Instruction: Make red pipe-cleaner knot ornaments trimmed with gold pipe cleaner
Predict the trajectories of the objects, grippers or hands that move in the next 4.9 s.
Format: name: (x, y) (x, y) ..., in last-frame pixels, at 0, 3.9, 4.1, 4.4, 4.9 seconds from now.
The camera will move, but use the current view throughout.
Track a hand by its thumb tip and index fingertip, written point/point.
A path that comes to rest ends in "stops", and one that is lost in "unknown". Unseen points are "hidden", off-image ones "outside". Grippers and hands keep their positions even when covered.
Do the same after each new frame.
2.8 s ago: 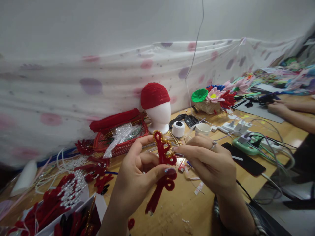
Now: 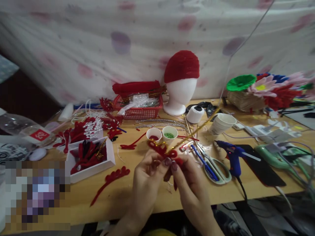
red pipe-cleaner knot ornament with gold trim: (166, 155) (142, 171) stops
long wooden stick: hidden hidden (169, 162) (175, 150) (170, 151)
left hand: (171, 158)/(169, 161) (139, 175)/(142, 174) stops

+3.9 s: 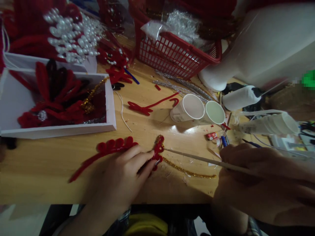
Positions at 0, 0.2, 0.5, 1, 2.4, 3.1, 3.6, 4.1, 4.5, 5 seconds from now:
long wooden stick: hidden (233, 171) (238, 149) (229, 148) (215, 145) (226, 160) (226, 159) (223, 166) (236, 153) (223, 145)
left hand: (153, 158)/(156, 156) (152, 159)/(155, 156) (151, 158)/(154, 157) (152, 159)/(155, 157) (150, 158)/(154, 146) (150, 157)/(157, 141) stops

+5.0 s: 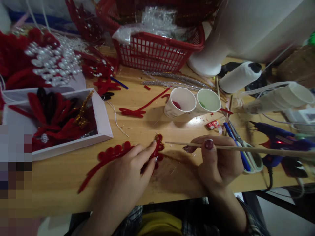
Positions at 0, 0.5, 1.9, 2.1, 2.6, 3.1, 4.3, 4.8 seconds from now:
long wooden stick: (219, 134) (208, 129) (236, 143) (228, 156) (225, 150) (222, 153) (213, 150) (212, 149)

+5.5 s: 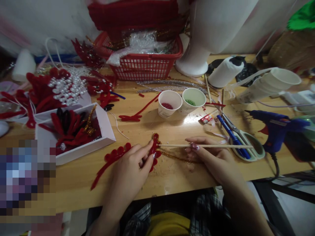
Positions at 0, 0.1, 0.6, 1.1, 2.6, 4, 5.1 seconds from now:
long wooden stick: (205, 146) (206, 147) (206, 156) (205, 155) (175, 158) (241, 139) (196, 116)
left hand: (149, 154)/(153, 143) (149, 155)/(153, 143) (149, 154)/(154, 142) (149, 154)/(153, 142) (150, 154)/(154, 142) (148, 155)/(151, 143) (148, 159)/(144, 141)
right hand: (193, 145)/(189, 144) (192, 147)/(189, 145) (193, 148)/(203, 167) (192, 153)/(200, 161) (165, 167)/(161, 155) (223, 140)/(224, 147) (256, 143)/(226, 151)

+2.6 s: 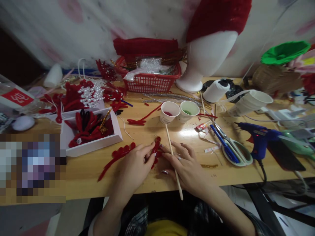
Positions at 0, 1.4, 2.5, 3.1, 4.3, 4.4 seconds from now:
red pipe-cleaner knot ornament with gold trim: (157, 149) (155, 151) (154, 147) (170, 148) (171, 154) (170, 155)
long wooden stick: (173, 159) (229, 143) (195, 123) stops
left hand: (151, 153)/(155, 144) (151, 153)/(153, 144) (152, 151)/(149, 139) (168, 153)/(167, 147) (174, 154)/(165, 150) (172, 154)/(165, 151)
right hand: (164, 166)/(161, 155) (212, 141)/(213, 147) (226, 135)/(211, 146) (191, 148)/(186, 151) (185, 153)/(180, 154) (184, 153)/(179, 155)

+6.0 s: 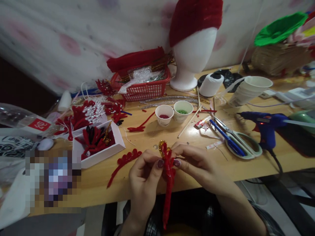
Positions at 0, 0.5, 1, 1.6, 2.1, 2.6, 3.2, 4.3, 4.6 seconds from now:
red pipe-cleaner knot ornament with gold trim: (168, 165) (178, 148) (176, 142) (180, 178) (172, 174) (171, 175) (186, 183) (196, 167) (207, 170)
left hand: (162, 159)/(163, 167) (101, 152)/(106, 162) (155, 153)/(156, 166) (162, 143)/(162, 151) (182, 162)/(174, 168) (165, 136)/(164, 152) (165, 159)/(158, 171) (137, 127)/(130, 127) (156, 138)/(148, 117)
right hand: (174, 161)/(171, 164) (183, 146)/(181, 148) (184, 141)/(180, 144) (195, 162)/(188, 166) (185, 160)/(184, 165) (186, 163)/(183, 169) (198, 161)/(192, 174) (223, 164)/(205, 164) (235, 170)/(218, 169)

